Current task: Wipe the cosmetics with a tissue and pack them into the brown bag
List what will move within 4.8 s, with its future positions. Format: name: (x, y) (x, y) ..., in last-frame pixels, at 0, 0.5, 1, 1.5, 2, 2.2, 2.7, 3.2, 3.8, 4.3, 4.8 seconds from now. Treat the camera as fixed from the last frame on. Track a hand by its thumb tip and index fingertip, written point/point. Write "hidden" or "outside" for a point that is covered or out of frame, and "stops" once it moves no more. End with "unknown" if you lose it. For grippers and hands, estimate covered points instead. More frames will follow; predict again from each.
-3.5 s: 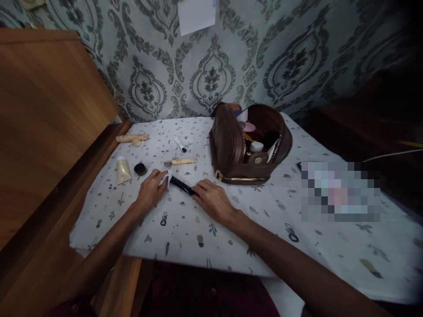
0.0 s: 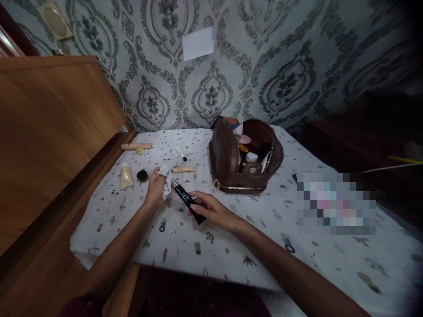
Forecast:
white tissue: (165, 180) (178, 189) (176, 196) (175, 202) (191, 214) (187, 211) hidden hidden hidden hidden hidden
black cosmetic tube with silver cap: (187, 200) (191, 194) (195, 196) (188, 193) (192, 191) (189, 191) (202, 202) (221, 187) (320, 106) (278, 109) (278, 109)
left hand: (169, 168)/(166, 170) (181, 187)/(181, 166) (181, 184)/(182, 189) (179, 177)/(180, 183) (196, 182)/(195, 184) (192, 180)/(191, 183) (207, 205)/(202, 202) (208, 208)/(209, 208) (251, 125)/(257, 125) (243, 118)/(240, 128) (243, 120)/(241, 126)
right hand: (190, 207)/(184, 199) (194, 195)/(186, 193) (199, 191)/(192, 202) (191, 204)/(190, 191) (191, 204)/(191, 188) (188, 207)/(189, 186) (209, 192)/(204, 190) (221, 199)/(215, 195) (323, 117)/(323, 111) (275, 108)/(276, 109) (274, 108)/(275, 116)

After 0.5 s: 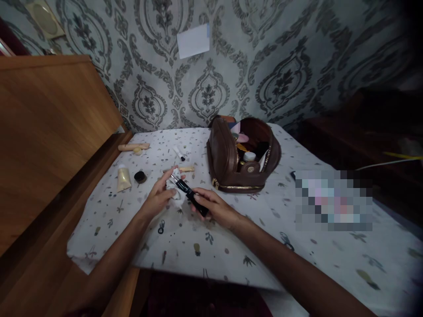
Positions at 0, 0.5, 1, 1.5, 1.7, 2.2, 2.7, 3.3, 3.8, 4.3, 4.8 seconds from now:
white tissue: (176, 190) (174, 197) (173, 204) (190, 215) (185, 212) hidden hidden hidden hidden hidden hidden
black cosmetic tube with silver cap: (189, 195) (193, 197) (186, 194) (190, 191) (187, 192) (200, 203) (219, 188) (317, 103) (275, 107) (275, 107) (272, 111)
left hand: (179, 188)/(178, 167) (179, 185)/(180, 190) (177, 178)/(177, 184) (193, 182)/(193, 184) (190, 180)/(189, 183) (206, 205)/(200, 202) (207, 208)/(208, 208) (248, 124)/(254, 123) (240, 117)/(237, 126) (240, 118)/(238, 124) (238, 127)/(243, 123)
right hand: (192, 196)/(185, 193) (197, 192)/(191, 203) (189, 205)/(188, 192) (189, 205)/(189, 189) (186, 208)/(187, 186) (207, 193)/(202, 191) (219, 200)/(213, 196) (321, 114)/(320, 108) (272, 105)/(273, 107) (270, 106)/(272, 114) (266, 109)/(266, 117)

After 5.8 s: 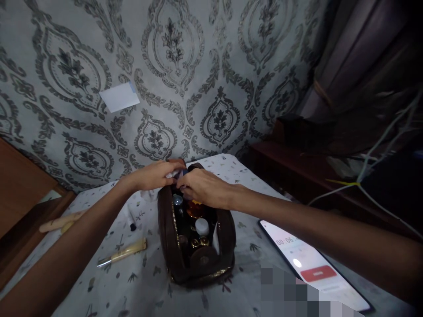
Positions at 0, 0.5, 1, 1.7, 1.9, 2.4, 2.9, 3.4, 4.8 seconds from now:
white tissue: (172, 174) (160, 179) (158, 184) (159, 182) (158, 183) (147, 186) (94, 313) outside (98, 308)
slim beige tube with silver cap: (124, 253) (124, 253) (124, 253) (124, 253) (124, 253) (124, 253) (124, 253) (124, 253) (105, 268)
left hand: (176, 180)/(188, 172) (170, 174)/(176, 173) (170, 175)/(177, 173) (169, 176)/(176, 170) (169, 177)/(177, 170) (156, 175)/(162, 168) (106, 270)/(116, 258) outside/(101, 302) (100, 294)/(105, 280)
right hand: (186, 189)/(180, 193) (183, 184)/(181, 189) (185, 180)/(176, 179) (184, 183)/(173, 174) (181, 181)/(174, 179) (182, 179)/(177, 179) (151, 233)/(146, 229) outside outside/(106, 305)

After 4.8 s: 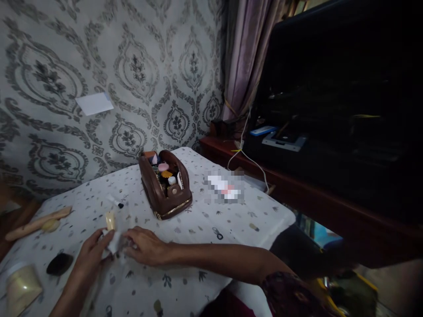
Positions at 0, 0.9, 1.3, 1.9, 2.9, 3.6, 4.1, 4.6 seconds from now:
white tissue: (114, 243) (126, 260) (144, 251) (100, 260) (109, 258) (135, 255) (114, 260) (137, 256)
slim beige tube with silver cap: (111, 225) (135, 251) (129, 252) (128, 254) (130, 255) (139, 251) (131, 252) (141, 247)
left hand: (115, 231)/(113, 232) (121, 264)/(127, 252) (138, 253)/(144, 249) (99, 264)/(106, 255) (112, 259)/(117, 254) (125, 260)/(135, 246) (113, 261)/(120, 247) (129, 259)/(137, 244)
right hand: (123, 252)/(120, 240) (146, 251)/(144, 250) (148, 250)/(147, 251) (147, 250)/(146, 250) (145, 250)/(145, 253) (142, 249)/(144, 255) (145, 251)/(142, 250) (142, 250)/(142, 251)

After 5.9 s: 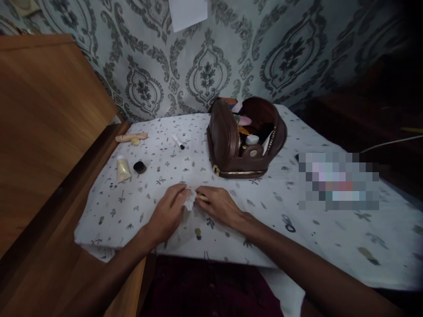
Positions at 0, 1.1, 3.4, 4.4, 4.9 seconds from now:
white tissue: (190, 200) (179, 195) (215, 178) stops
slim beige tube with silver cap: (199, 196) (193, 189) hidden hidden hidden
left hand: (180, 202)/(192, 191) (183, 178)/(181, 183) (216, 163)/(213, 173) stops
right hand: (199, 198)/(199, 202) (194, 193)/(197, 201) (236, 105)/(232, 112) (237, 103)/(228, 102) (233, 102)/(228, 106)

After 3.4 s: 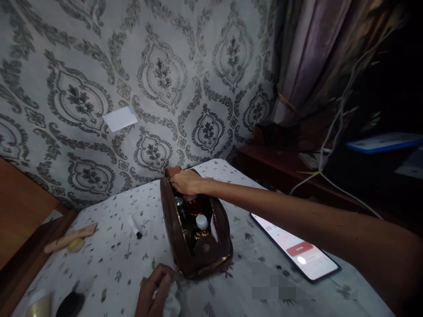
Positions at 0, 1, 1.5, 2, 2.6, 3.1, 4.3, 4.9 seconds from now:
white tissue: (172, 299) (169, 307) (169, 307) (166, 305) outside (134, 279) outside (149, 316)
small white tube with black cap: (135, 227) (135, 227) (135, 227) (135, 227) (135, 227) (135, 227) (133, 303) (133, 297)
left hand: (168, 271)/(172, 283) (168, 272)/(172, 286) (169, 273)/(173, 288) (167, 277)/(171, 287) (153, 275)/(156, 280) (127, 260)/(132, 257) outside/(131, 305) outside/(152, 295)
right hand: (175, 185)/(176, 189) (177, 180)/(170, 180) (173, 180)/(172, 182) (168, 177)/(170, 179) (117, 299)/(122, 311) (141, 268)/(139, 268) (138, 301)/(138, 300) (155, 311)/(151, 309)

